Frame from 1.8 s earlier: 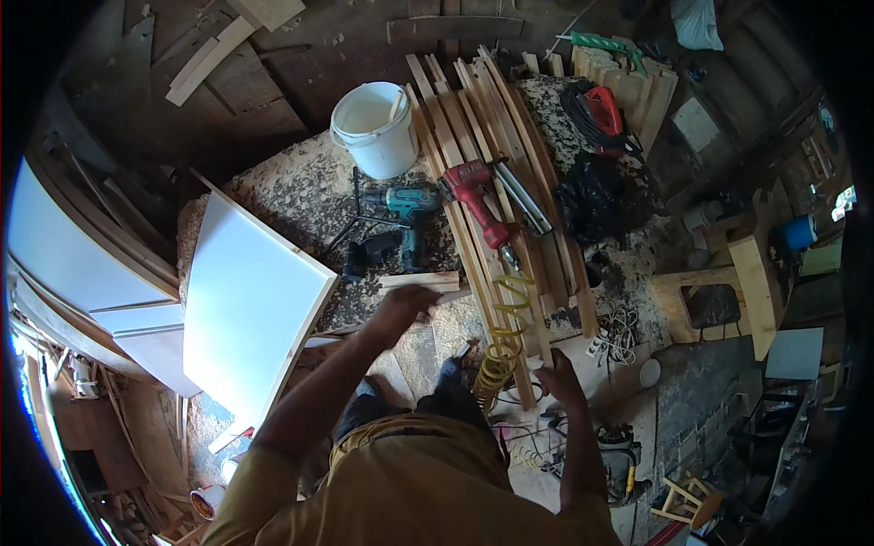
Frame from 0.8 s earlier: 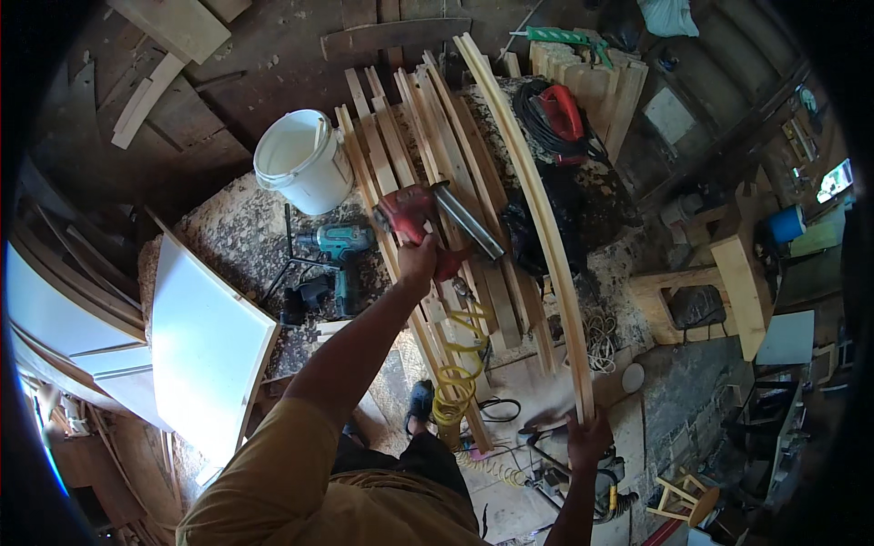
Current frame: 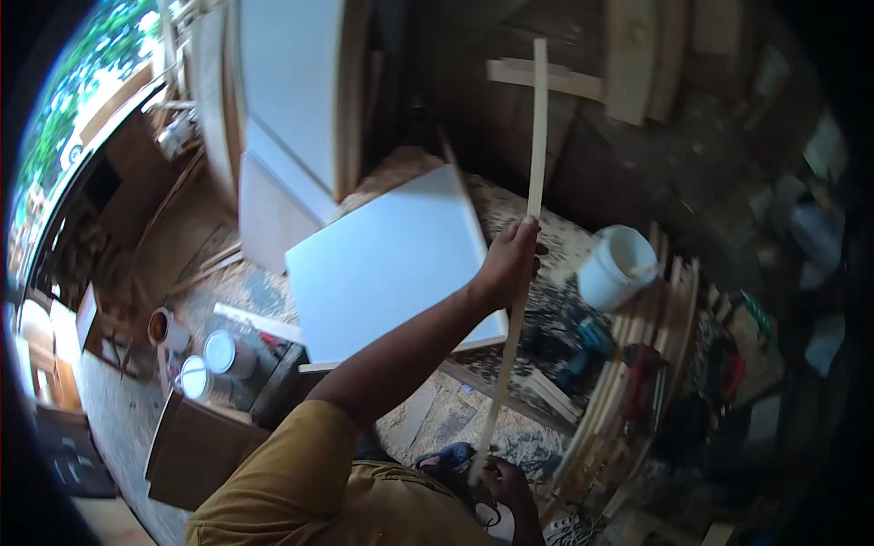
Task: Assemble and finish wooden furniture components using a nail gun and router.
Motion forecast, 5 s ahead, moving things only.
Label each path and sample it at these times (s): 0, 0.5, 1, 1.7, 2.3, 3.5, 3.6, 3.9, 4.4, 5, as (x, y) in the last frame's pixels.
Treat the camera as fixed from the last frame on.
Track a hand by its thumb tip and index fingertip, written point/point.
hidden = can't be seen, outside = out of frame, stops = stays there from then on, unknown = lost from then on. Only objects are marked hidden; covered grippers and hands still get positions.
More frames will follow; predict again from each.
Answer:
long grooved wooden strip: (526, 266) (328, 247) (285, 302) (371, 275) (317, 307) (254, 323) (253, 323) (253, 319) (271, 304) (287, 295)
left hand: (529, 215)/(540, 237) (322, 236)/(324, 238) (314, 324)/(314, 302) (324, 338)/(327, 342) (322, 356)/(326, 363) (283, 335)/(288, 344) (284, 338)/(289, 348) (272, 327)/(281, 336) (281, 307)/(291, 318) (299, 305)/(309, 316)
right hand: (482, 473)/(488, 463) (405, 347)/(404, 326) (410, 348)/(424, 327) (443, 429)/(455, 429) (373, 425)/(382, 419) (318, 433)/(326, 419) (319, 433)/(329, 420) (330, 431)/(338, 421) (375, 437)/(381, 431) (379, 439)/(386, 433)

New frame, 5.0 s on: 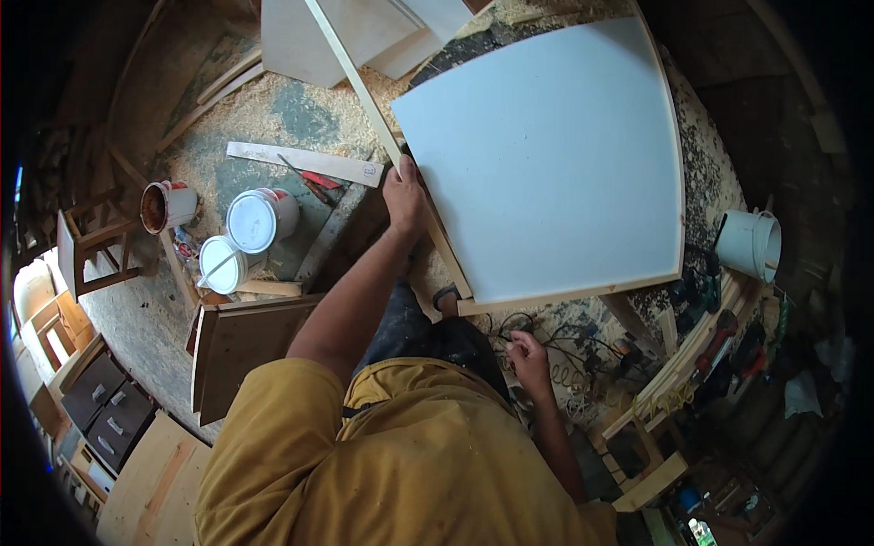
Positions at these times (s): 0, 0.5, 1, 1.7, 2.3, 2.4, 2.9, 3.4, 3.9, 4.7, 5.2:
long grooved wooden strip: (392, 150) (399, 143) (400, 149) (393, 141) (387, 138) (387, 138) (390, 149) (377, 160) stops
left hand: (402, 157)/(418, 173) (425, 159)/(426, 165) (426, 159)/(422, 167) (421, 165)/(417, 171) (414, 161)/(415, 168) (414, 158)/(415, 166) (414, 161)/(415, 168) (403, 180)/(406, 187) (401, 165)/(406, 173) stops
right hand: (508, 348)/(511, 336) (543, 305)/(540, 312) (547, 297)/(534, 308) (543, 171)/(570, 146) (540, 172)/(566, 147) (540, 172)/(566, 147) (537, 172)/(564, 146) (534, 190)/(561, 161) (533, 187)/(560, 159) unknown

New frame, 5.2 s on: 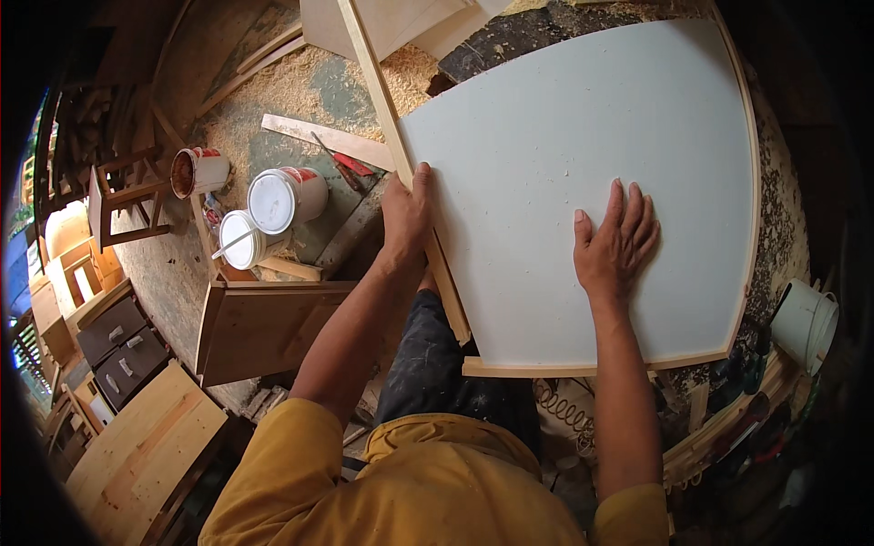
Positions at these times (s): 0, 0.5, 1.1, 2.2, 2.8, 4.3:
long grooved wooden strip: (400, 156) (343, 163) (256, 211) (605, 113) (697, 187) (635, 188)
left hand: (422, 164)/(425, 173) (373, 175)/(371, 178) (304, 238)/(322, 228) (379, 258)/(376, 242) (527, 168)/(519, 157) (432, 384)/(440, 378)
right hand: (583, 214)/(620, 183) (585, 215)/(621, 182) (605, 218)/(632, 185) (621, 362)/(649, 346) (546, 451)/(556, 447) (500, 444)/(500, 436)

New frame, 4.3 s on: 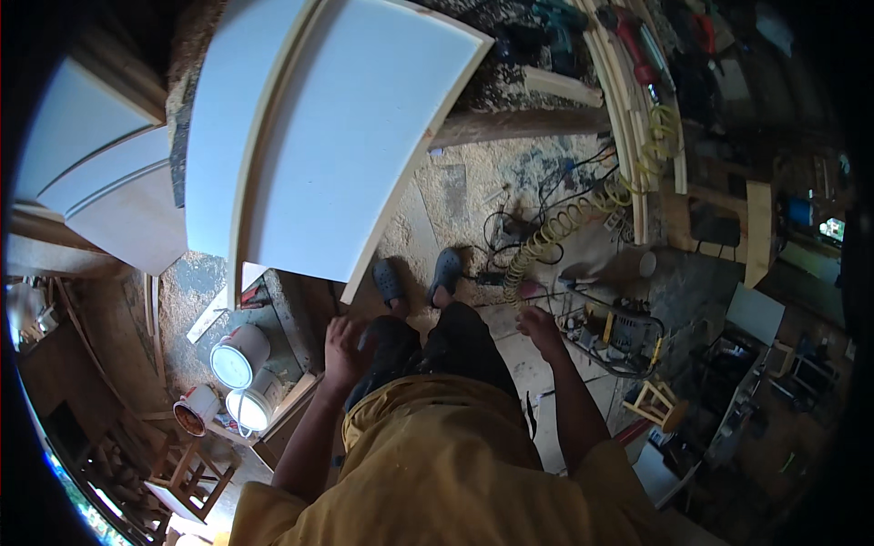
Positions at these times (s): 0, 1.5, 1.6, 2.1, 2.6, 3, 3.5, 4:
trim router with wooden fence: hidden (507, 236) (507, 233) (461, 272) (481, 321) (479, 338) (468, 341) (374, 313)
left hand: (371, 336)/(366, 326) (384, 369)/(370, 351) (384, 367)/(371, 349) (444, 291)/(448, 252) (474, 342)/(484, 310) (486, 362)/(489, 326) (471, 373)/(470, 331) (403, 361)/(387, 313)
right hand: (520, 317)/(518, 312) (512, 244)/(514, 246) (513, 246)/(515, 247) (514, 267)/(514, 273) (532, 301)/(526, 309) (520, 295)/(504, 277) (534, 253)/(526, 224) (576, 245)/(573, 233)

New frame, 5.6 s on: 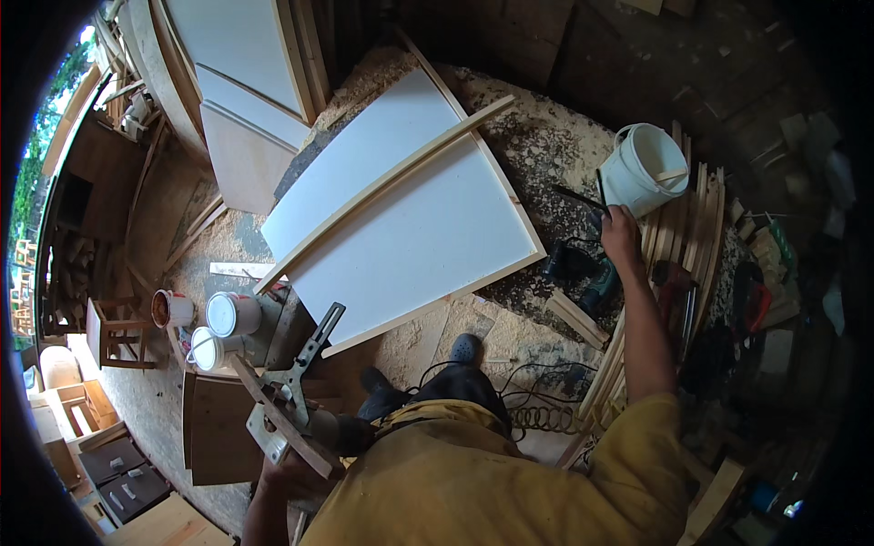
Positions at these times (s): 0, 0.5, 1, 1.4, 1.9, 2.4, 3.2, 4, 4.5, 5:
trim router with wooden fence: (287, 416) (257, 417) (258, 433) (292, 436) (297, 438) (293, 437) (296, 442) (287, 442) (289, 445) (295, 449)
black Y-shaped socket wrench: (605, 209) (532, 329) (441, 359) (376, 362) (304, 386) (254, 417) (265, 421) (261, 426) (246, 421) (221, 441)
left hand: (311, 450)/(299, 398) (267, 457)/(259, 402) (276, 457)/(264, 428) (306, 465)/(288, 424) (296, 472)/(290, 415) (253, 423)/(308, 407) (288, 429)/(308, 427) (275, 434)/(297, 428) (275, 446)/(298, 395) (278, 447)/(299, 400)
right hand: (605, 217)/(607, 209) (539, 318)/(530, 308) (456, 347)/(451, 338) (400, 348)/(401, 343) (331, 372)/(336, 370) (281, 410)/(289, 400) (276, 402)/(294, 404) (273, 418)/(259, 412) (255, 418)/(243, 389) (247, 440)/(236, 422)

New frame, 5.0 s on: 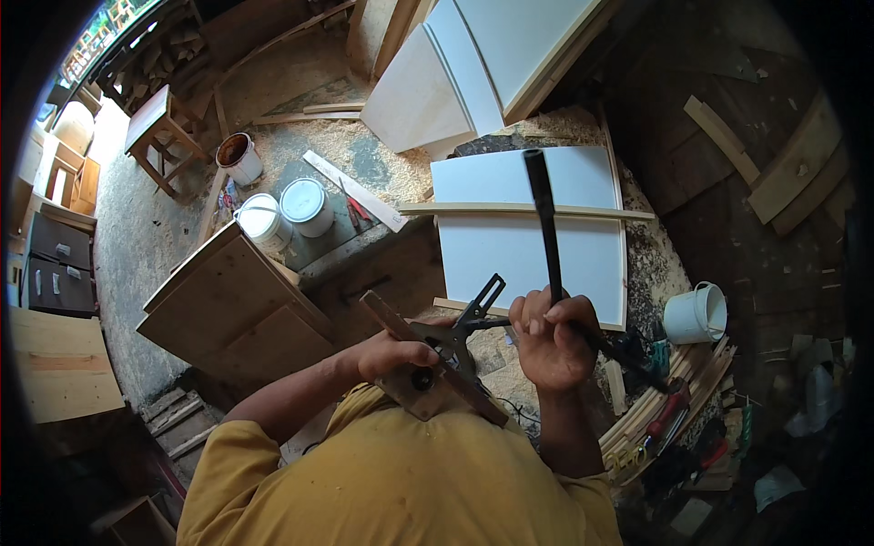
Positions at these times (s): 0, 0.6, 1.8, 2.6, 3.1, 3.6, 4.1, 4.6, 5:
trim router with wooden fence: (427, 371) (428, 369) (411, 369) (409, 364) (408, 365) (411, 366) (412, 368) (411, 369) (421, 371)
black Y-shaped socket wrench: (560, 318) (569, 322) (556, 370) (534, 394) (530, 396) (530, 398) (538, 397) (540, 396) (598, 324)
left hand: (430, 360)/(454, 328) (432, 362)/(459, 328) (408, 366)/(429, 311) (404, 363)/(426, 306) (404, 363)/(426, 306) (407, 364)/(428, 306) (407, 368)/(427, 310) (409, 370)/(428, 310) (419, 373)/(441, 319)
right hand: (574, 329)/(552, 310) (595, 304)/(559, 328) (546, 366)/(545, 352) (522, 392)/(520, 377) (522, 393)/(519, 382) (522, 396)/(519, 384) (529, 392)/(526, 380) (535, 393)/(528, 381) (629, 314)/(605, 288)

